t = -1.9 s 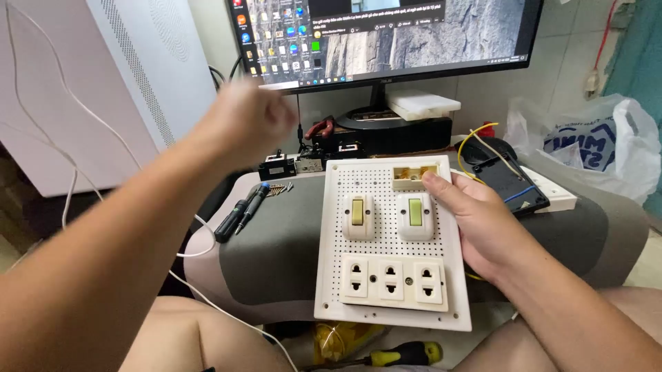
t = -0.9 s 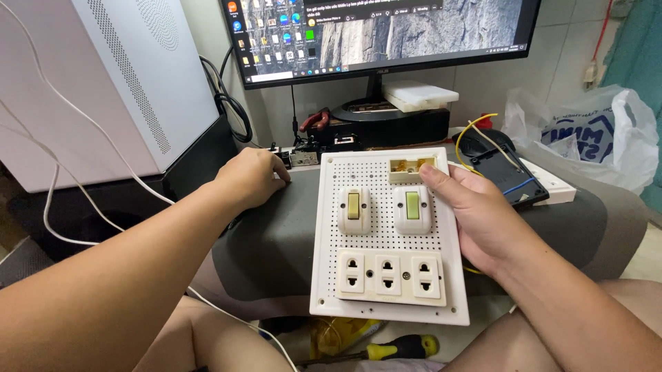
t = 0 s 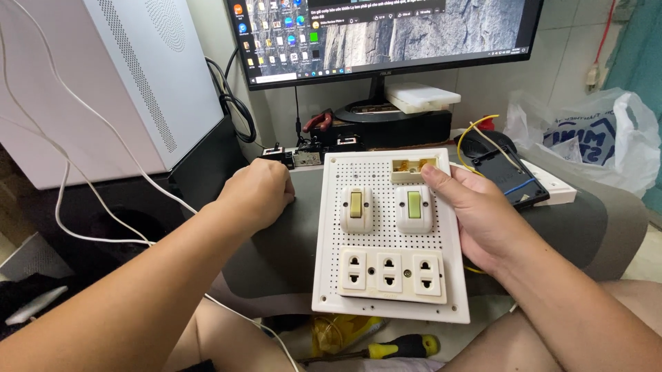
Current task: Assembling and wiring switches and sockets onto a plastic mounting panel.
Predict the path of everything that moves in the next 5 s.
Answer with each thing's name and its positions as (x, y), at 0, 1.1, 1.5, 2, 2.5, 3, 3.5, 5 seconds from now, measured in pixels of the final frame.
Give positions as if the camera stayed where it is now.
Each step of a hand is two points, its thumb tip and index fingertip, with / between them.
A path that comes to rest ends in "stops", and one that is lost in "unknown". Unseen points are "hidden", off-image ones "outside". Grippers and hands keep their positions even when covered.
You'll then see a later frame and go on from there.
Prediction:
left hand: (284, 199)/(284, 199) (384, 159)/(384, 149) (381, 161)/(387, 156) (373, 207)/(379, 202) (375, 249)/(361, 263) (383, 243)/(366, 251) (373, 239)/(369, 240) (405, 165)/(406, 159)

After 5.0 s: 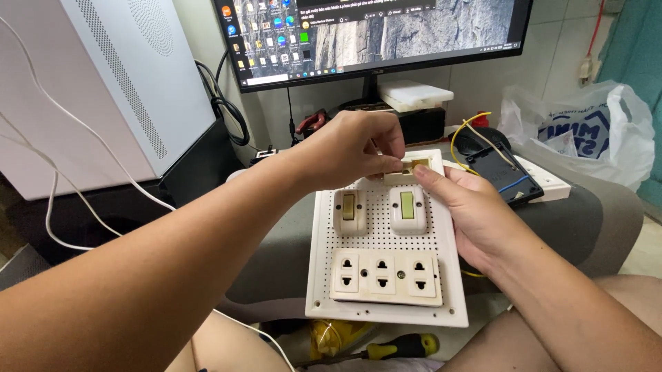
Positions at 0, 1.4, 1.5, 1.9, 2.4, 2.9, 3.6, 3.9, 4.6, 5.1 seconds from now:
left hand: (397, 164)/(397, 158) (406, 180)/(393, 181) (417, 184)/(397, 185) (410, 182)/(397, 188) (414, 181)/(396, 182) (402, 178)/(409, 174) (420, 163)/(408, 169) (411, 155)/(413, 154) (407, 162)/(418, 167) (407, 173)/(412, 179)

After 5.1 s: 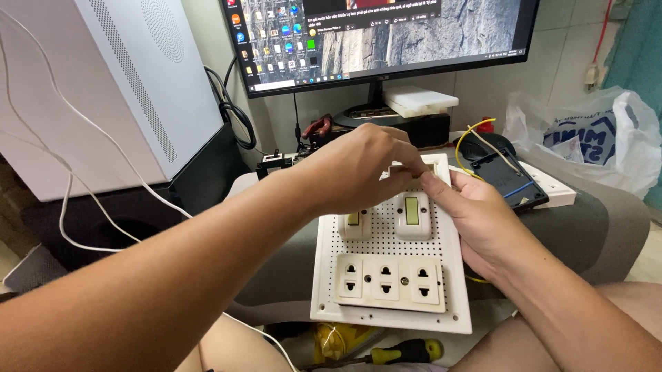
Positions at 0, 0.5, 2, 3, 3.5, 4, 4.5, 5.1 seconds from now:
black-handled screwdriver: (234, 216) (234, 216) (234, 216) (181, 186) (264, 120) (400, 115) (405, 126) (419, 111)
left hand: (410, 177)/(415, 183) (413, 179)/(398, 175) (408, 171)/(406, 155) (221, 207)/(216, 188) (262, 103)/(257, 81) (389, 82)/(384, 54) (396, 101)/(393, 72) (421, 114)/(414, 81)

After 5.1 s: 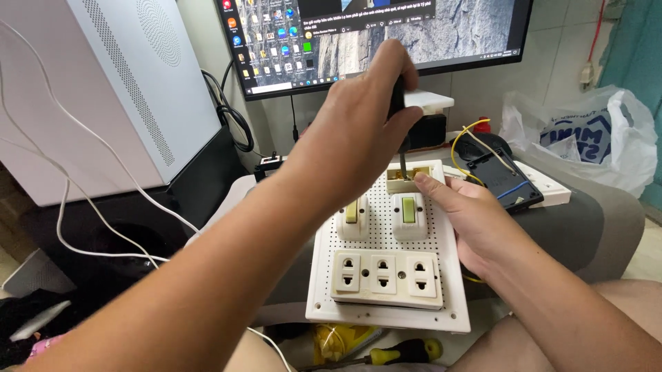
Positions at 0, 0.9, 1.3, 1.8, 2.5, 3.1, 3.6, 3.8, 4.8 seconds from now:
black-handled screwdriver: (399, 116) (391, 142) (399, 145) (406, 136) (407, 165) (407, 162) (408, 163) (403, 158) (406, 170)
left hand: (413, 117)/(404, 85) (390, 112)/(378, 112) (403, 115)/(389, 109) (423, 129)/(406, 108) (398, 121)/(430, 82) (419, 105)/(412, 86) (389, 122)/(427, 81) (408, 107)/(405, 86) (398, 129)/(431, 98)

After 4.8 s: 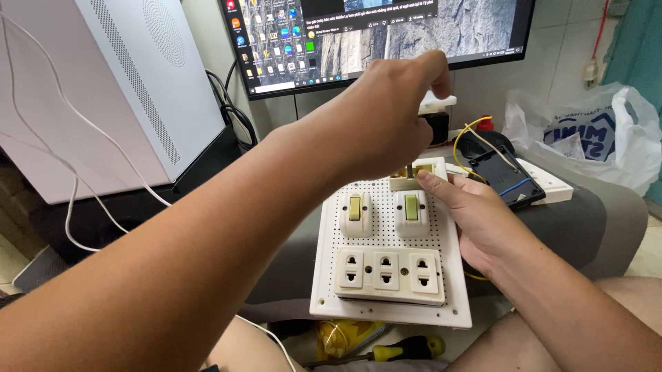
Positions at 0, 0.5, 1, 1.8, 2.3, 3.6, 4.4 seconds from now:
black-handled screwdriver: (410, 167) (408, 166) (405, 164) (406, 162) (409, 166) (402, 132) (409, 164)
left hand: (401, 127)/(435, 95) (445, 105)/(419, 94) (409, 113)/(396, 102) (418, 105)/(404, 96) (395, 121)/(434, 102) (402, 127)/(420, 89) (396, 126)/(431, 89)
right hand: (425, 178)/(415, 179) (427, 178)/(416, 178) (426, 180)/(414, 180) (426, 181)/(414, 180) (427, 181)/(414, 181) (442, 169)/(417, 179) (441, 170)/(419, 177)

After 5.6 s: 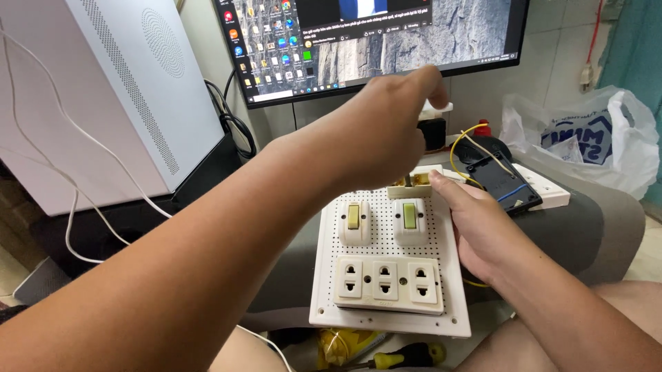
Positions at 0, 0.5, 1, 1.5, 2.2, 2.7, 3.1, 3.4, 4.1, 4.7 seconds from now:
left hand: (391, 139)/(436, 105) (393, 146)/(427, 102) (421, 140)/(416, 107) (405, 119)/(396, 111) (408, 131)/(418, 101) (424, 121)/(398, 110) (418, 127)/(405, 111) (389, 141)/(428, 102) (394, 148)/(445, 104) (403, 137)/(422, 103)

